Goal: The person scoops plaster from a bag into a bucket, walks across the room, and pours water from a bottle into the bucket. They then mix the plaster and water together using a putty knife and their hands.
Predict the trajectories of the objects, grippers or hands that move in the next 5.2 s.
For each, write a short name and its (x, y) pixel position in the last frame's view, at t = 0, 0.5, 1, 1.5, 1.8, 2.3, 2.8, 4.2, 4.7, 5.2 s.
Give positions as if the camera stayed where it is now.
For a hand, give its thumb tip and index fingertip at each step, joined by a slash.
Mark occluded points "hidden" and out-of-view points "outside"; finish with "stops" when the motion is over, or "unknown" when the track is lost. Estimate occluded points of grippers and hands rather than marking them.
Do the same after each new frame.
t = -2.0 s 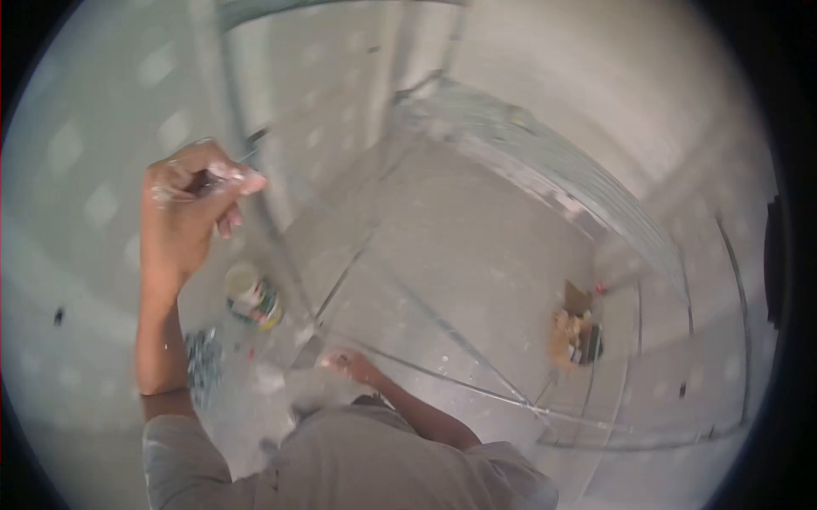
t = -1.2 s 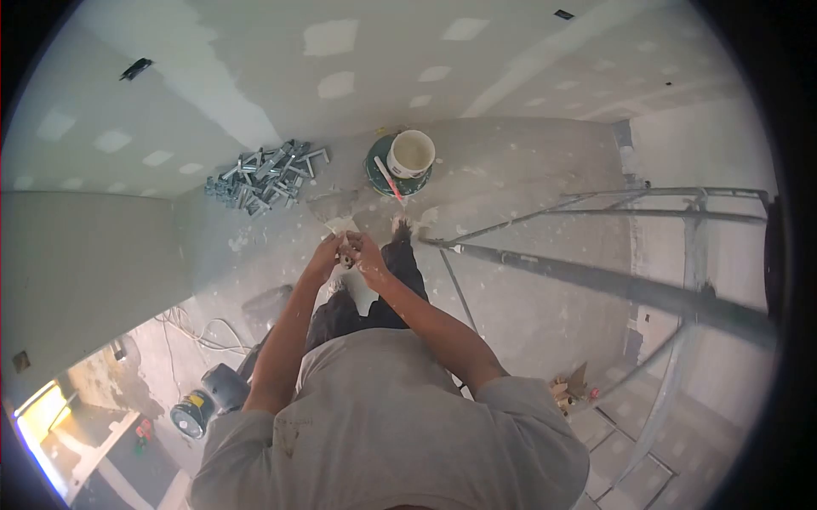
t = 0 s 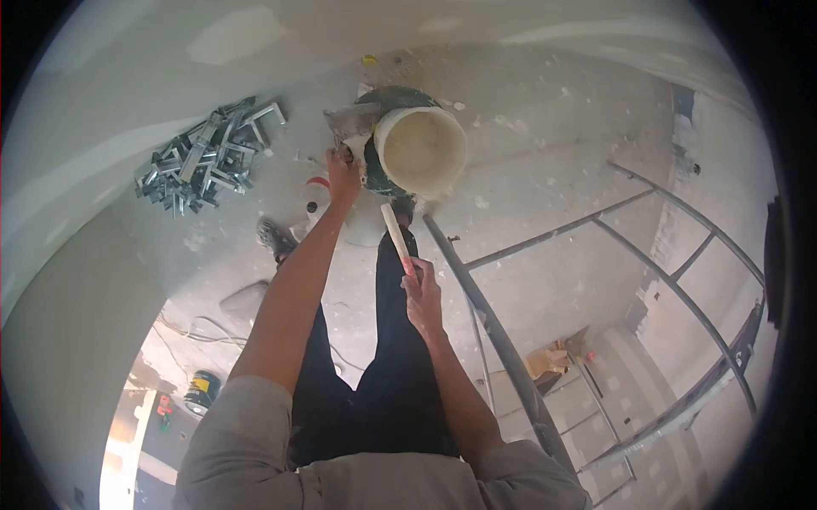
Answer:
narrow spatula with red handle: (400, 244) (444, 159) (451, 179) (448, 206) (295, 205) (241, 273) (253, 287) (349, 192) (374, 216) (442, 264)
clear plastic bottle with red label: (317, 196) (317, 196) (314, 192) (330, 187) (309, 221) (302, 261) (300, 265) (293, 252) (317, 234) (355, 222)
small black bottle cap: (311, 207) (311, 207) (316, 209) (344, 191) (306, 229) hidden hidden hidden hidden hidden
left hand: (357, 156)/(348, 144) (294, 174)/(292, 167) (314, 201)/(309, 174) (326, 193)/(322, 171) (310, 229)/(299, 200) (322, 275)/(303, 237) (313, 282)/(293, 240) (312, 261)/(286, 229) (327, 254)/(313, 207) (360, 246)/(348, 186)
right hand: (407, 271)/(413, 260) (464, 181)/(469, 179) (449, 208)/(454, 204) (399, 231)/(409, 223) (312, 227)/(326, 221) (309, 286)/(314, 266) (313, 290)/(315, 263) (377, 202)/(371, 187) (392, 238)/(389, 216) (439, 291)/(447, 272)

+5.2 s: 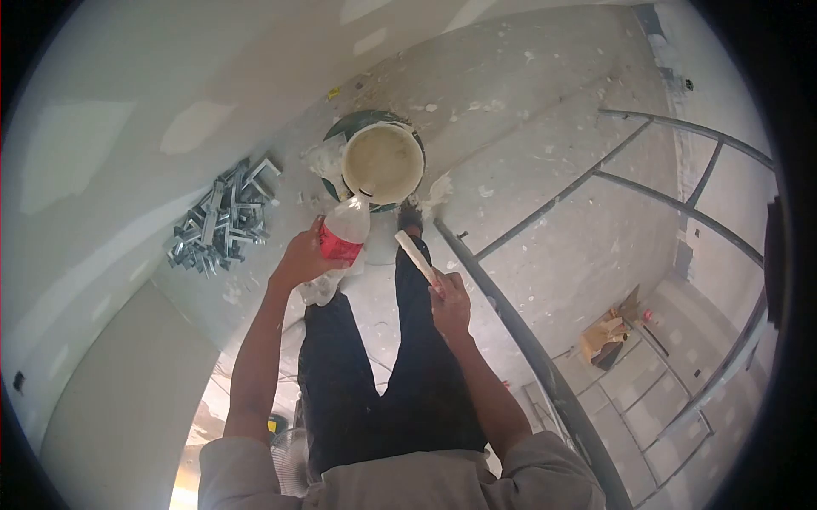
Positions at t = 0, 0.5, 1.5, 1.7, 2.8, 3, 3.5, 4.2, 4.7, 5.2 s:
narrow spatula with red handle: (419, 260) (442, 233) (395, 154) (386, 173) (378, 161) hidden hidden hidden hidden hidden
clear plastic bottle with red label: (338, 244) (342, 248) (340, 227) (337, 225) (335, 226) (335, 226) (336, 227) (336, 243) stops
left hand: (346, 263)/(325, 215) (352, 264)/(325, 217) (354, 237)/(332, 204) (351, 239)/(328, 205) (347, 242)/(325, 206) (347, 242)/(326, 207) (347, 244)/(323, 206) (350, 258)/(323, 216) stops
right hand: (434, 287)/(437, 267) (444, 261)/(454, 243) (397, 152)/(402, 150) (383, 166)/(394, 165) (381, 155)/(391, 155) (379, 168)/(391, 167) (392, 168)/(400, 170) (390, 152)/(400, 150) (385, 152)/(386, 151) (383, 168)/(386, 167)

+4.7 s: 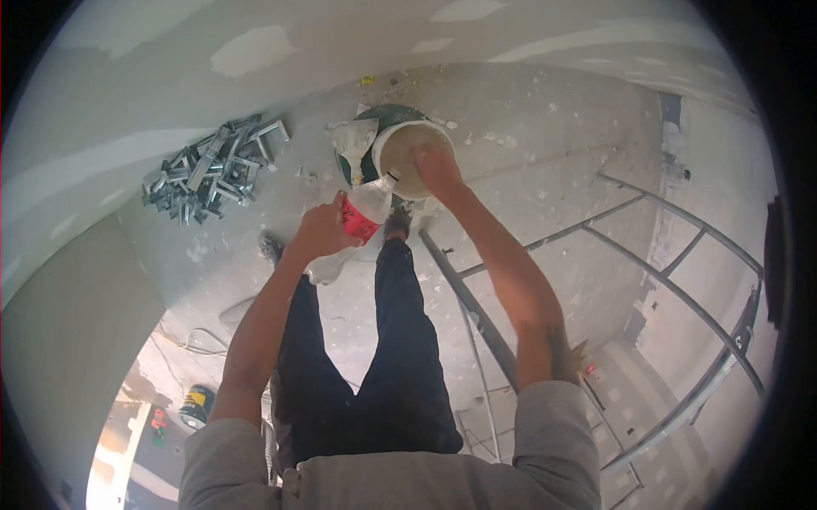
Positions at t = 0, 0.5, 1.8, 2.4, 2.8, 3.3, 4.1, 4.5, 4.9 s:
clear plastic bottle with red label: (357, 221) (356, 223) (313, 205) (277, 195) stops
left hand: (359, 241)/(342, 191) (359, 242)/(340, 189) (317, 213)/(297, 188) (286, 197)/(261, 185) (287, 210)/(257, 197) (339, 226)/(338, 218) (384, 171)/(377, 139) (392, 175)/(379, 149) (397, 172)/(374, 149)
right hand: (421, 150)/(421, 150) (414, 164)/(415, 164) (421, 169)/(427, 166) (405, 157)/(411, 155) (415, 159)/(414, 152) (419, 164)/(420, 163) (410, 169)/(411, 167) (408, 149)/(417, 153) (422, 161)/(427, 157)

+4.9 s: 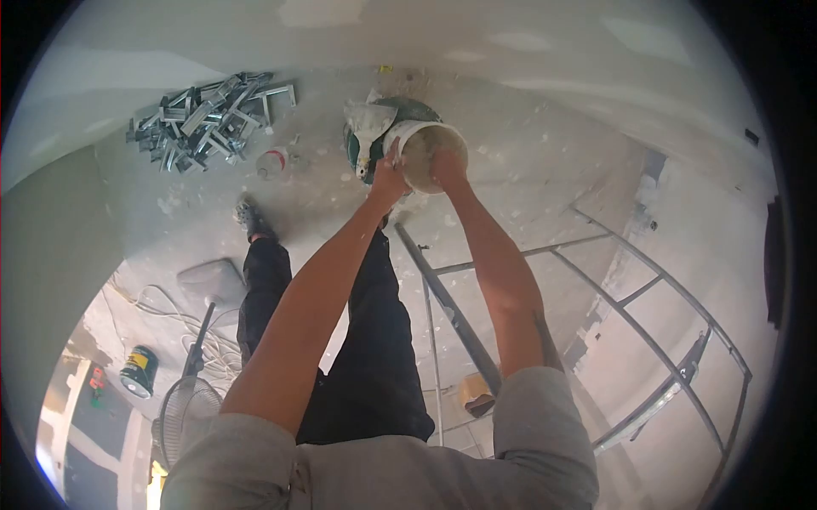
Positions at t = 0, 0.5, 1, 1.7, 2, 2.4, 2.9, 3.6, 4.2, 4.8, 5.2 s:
narrow spatula with red handle: hidden (432, 145) (444, 148) (432, 161) (442, 141) (438, 185) (458, 173) (454, 178) (439, 144) stops
right hand: (431, 159)/(434, 156) (438, 148)/(442, 151) (455, 151)/(452, 144) (440, 160)/(442, 152) (455, 148)/(449, 140) (441, 191)/(432, 191) (465, 177)/(464, 171) (458, 183)/(449, 170) (443, 142)/(450, 137) (406, 166)/(412, 160) (448, 148)/(451, 145)

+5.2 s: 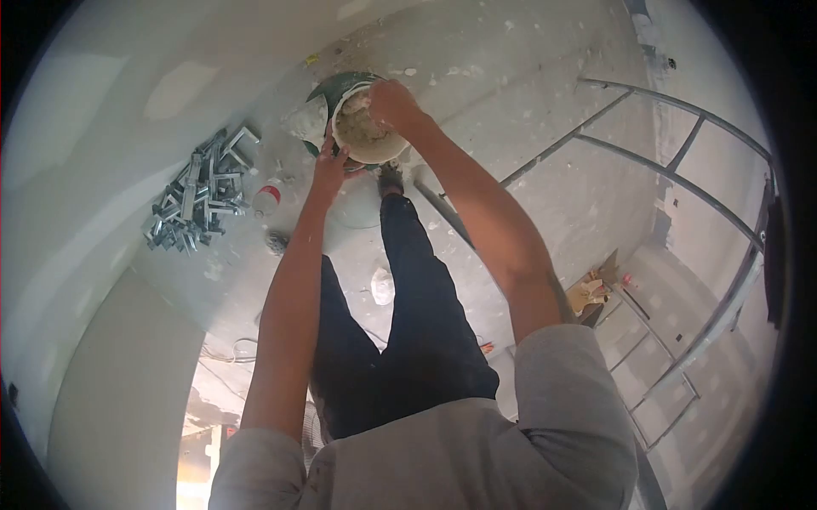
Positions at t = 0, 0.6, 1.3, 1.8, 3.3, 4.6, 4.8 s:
narrow spatula with red handle: (361, 102) (363, 108) (354, 114) hidden (384, 119) (362, 110) (364, 111)
left hand: (349, 142)/(331, 120) (338, 136)/(332, 124) (347, 145)/(331, 129) (341, 145)/(334, 137) (340, 146)/(333, 132) stops
right hand: (373, 104)/(377, 99) (377, 106)/(382, 102) (369, 126)/(371, 123) (377, 126)/(381, 125) (389, 121)/(394, 114) (370, 115)/(378, 111) (389, 113)/(389, 105)

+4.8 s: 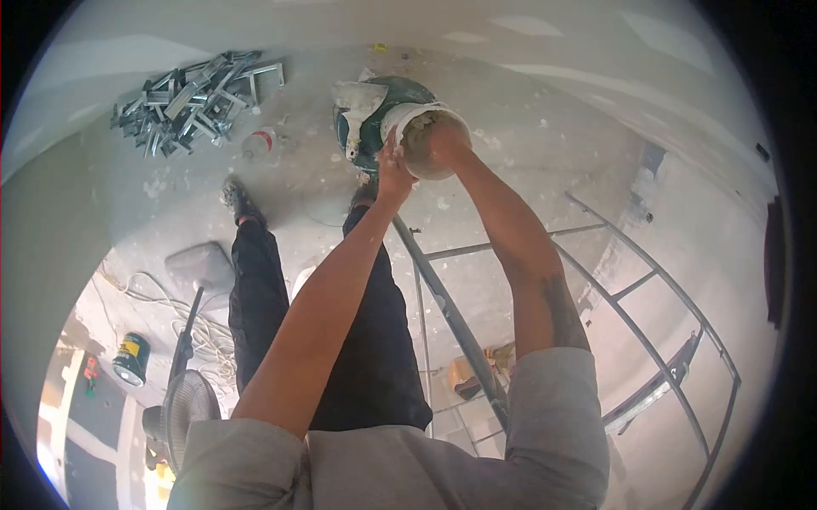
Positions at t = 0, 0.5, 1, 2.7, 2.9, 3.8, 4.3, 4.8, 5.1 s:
clear plastic bottle with red label: (258, 144) (258, 144) (258, 144) (258, 144) (258, 144) (270, 151) (352, 207) (348, 216) (352, 214)
left hand: (404, 144)/(395, 123) (406, 156)/(393, 126) (418, 154)/(395, 124) (300, 186)/(298, 175) (260, 209)/(264, 199) (280, 158)/(268, 127) (368, 220)/(372, 173) (379, 217)/(371, 170) (384, 213)/(376, 166)
right hand: (434, 141)/(436, 135) (436, 144)/(441, 141) (423, 156)/(426, 148) (419, 151)/(425, 152) (413, 148)/(426, 151) (425, 154)/(437, 153) (423, 160)/(426, 159) (419, 155)/(424, 150) (419, 155)/(424, 150)

